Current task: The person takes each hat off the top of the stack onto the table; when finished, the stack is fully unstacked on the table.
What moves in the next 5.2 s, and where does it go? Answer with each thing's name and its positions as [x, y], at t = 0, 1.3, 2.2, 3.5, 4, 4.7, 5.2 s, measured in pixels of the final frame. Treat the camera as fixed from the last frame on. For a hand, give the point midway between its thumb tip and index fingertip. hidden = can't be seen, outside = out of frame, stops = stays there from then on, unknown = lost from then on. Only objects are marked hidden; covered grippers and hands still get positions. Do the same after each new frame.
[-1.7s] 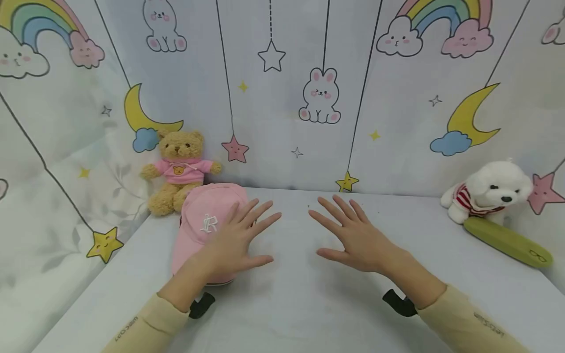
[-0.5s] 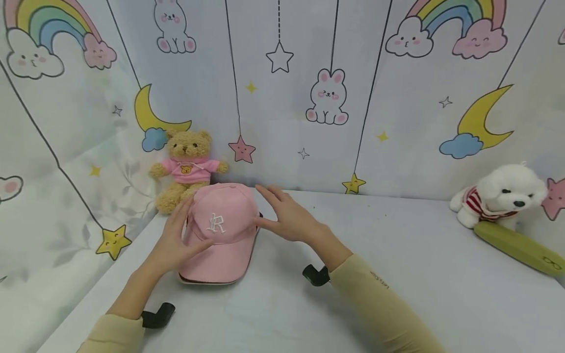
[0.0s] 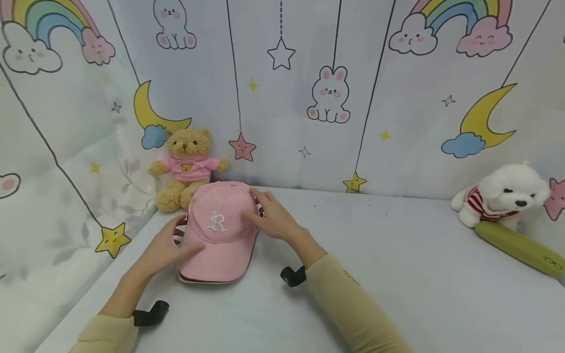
pink baseball cap: [220, 231] [221, 226] [221, 223] [269, 198] [298, 201] [306, 216] [303, 222]
left hand: [196, 229] [195, 235] [198, 230] [241, 202] [271, 205] [285, 221] [283, 228]
right hand: [246, 201] [244, 196] [239, 188] [287, 163] [315, 167] [323, 185] [319, 194]

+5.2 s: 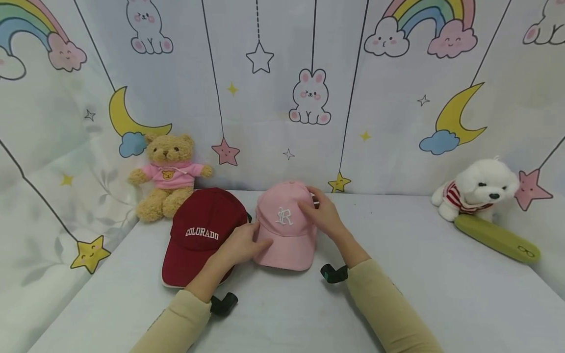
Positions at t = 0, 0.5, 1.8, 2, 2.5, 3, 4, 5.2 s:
pink baseball cap: [286, 225] [284, 226] [282, 228] [282, 226] [279, 223] [276, 218] [276, 209] [285, 208]
left hand: [269, 232] [268, 238] [262, 216] [258, 213] [244, 215] [226, 214] [190, 218] [174, 230]
right hand: [303, 195] [304, 197] [287, 218] [285, 218] [282, 216] [280, 210] [280, 203] [239, 203]

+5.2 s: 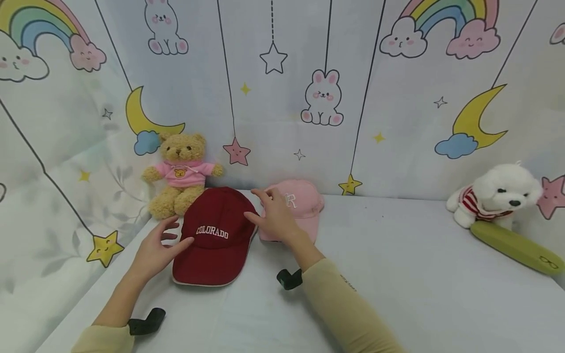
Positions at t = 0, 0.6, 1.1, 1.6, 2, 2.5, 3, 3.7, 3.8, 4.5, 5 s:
dark red Colorado cap: [215, 236] [214, 237] [213, 237] [213, 235] [216, 232] [216, 228] [221, 225] [230, 214] [232, 213] [257, 200] [279, 198]
left hand: [185, 228] [186, 234] [186, 238] [188, 237] [188, 233] [187, 230] [191, 226] [200, 215] [202, 213] [230, 202] [252, 198]
right hand: [250, 203] [239, 215] [239, 218] [238, 213] [237, 208] [238, 205] [240, 201] [248, 191] [250, 189] [277, 180] [299, 176]

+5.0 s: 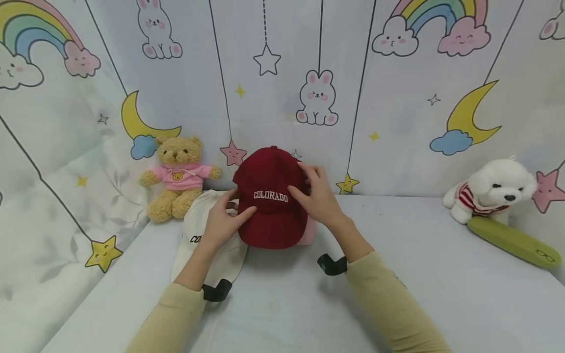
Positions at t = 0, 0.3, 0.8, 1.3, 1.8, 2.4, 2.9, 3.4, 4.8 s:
dark red Colorado cap: [272, 198] [288, 195] [313, 192] [338, 193] [353, 198] [356, 214] [357, 221] stops
left hand: [249, 199] [266, 196] [293, 192] [317, 192] [331, 197] [334, 214] [336, 222] [334, 226] [324, 213]
right hand: [295, 176] [312, 174] [338, 170] [362, 170] [377, 174] [378, 192] [376, 202] [373, 202] [358, 211]

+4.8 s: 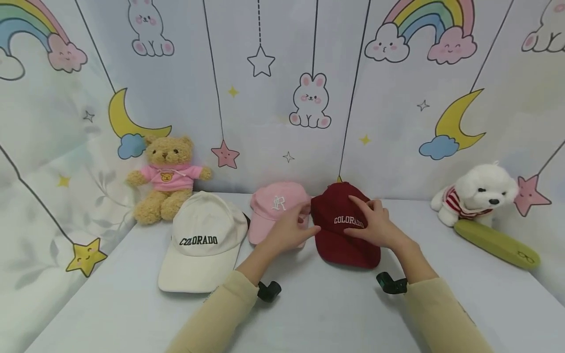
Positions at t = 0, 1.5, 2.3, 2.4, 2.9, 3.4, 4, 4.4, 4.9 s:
left hand: [316, 215] [268, 219] [238, 222] [233, 222] [201, 219] [175, 215] [169, 223] [168, 228] [173, 235]
right hand: [350, 213] [342, 212] [330, 200] [325, 199] [296, 196] [266, 196] [238, 202] [232, 208] [228, 219]

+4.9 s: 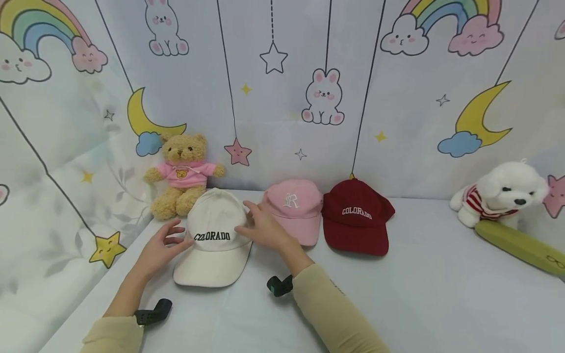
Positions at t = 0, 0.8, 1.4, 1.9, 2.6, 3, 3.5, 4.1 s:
white Colorado cap: [215, 237] [213, 238] [213, 236] [215, 228] [220, 219] [225, 216] [232, 214] [254, 203]
left hand: [187, 230] [189, 237] [191, 237] [193, 228] [197, 219] [201, 217] [208, 215] [231, 205]
right hand: [241, 216] [239, 220] [237, 219] [239, 209] [245, 198] [250, 193] [257, 192] [279, 184]

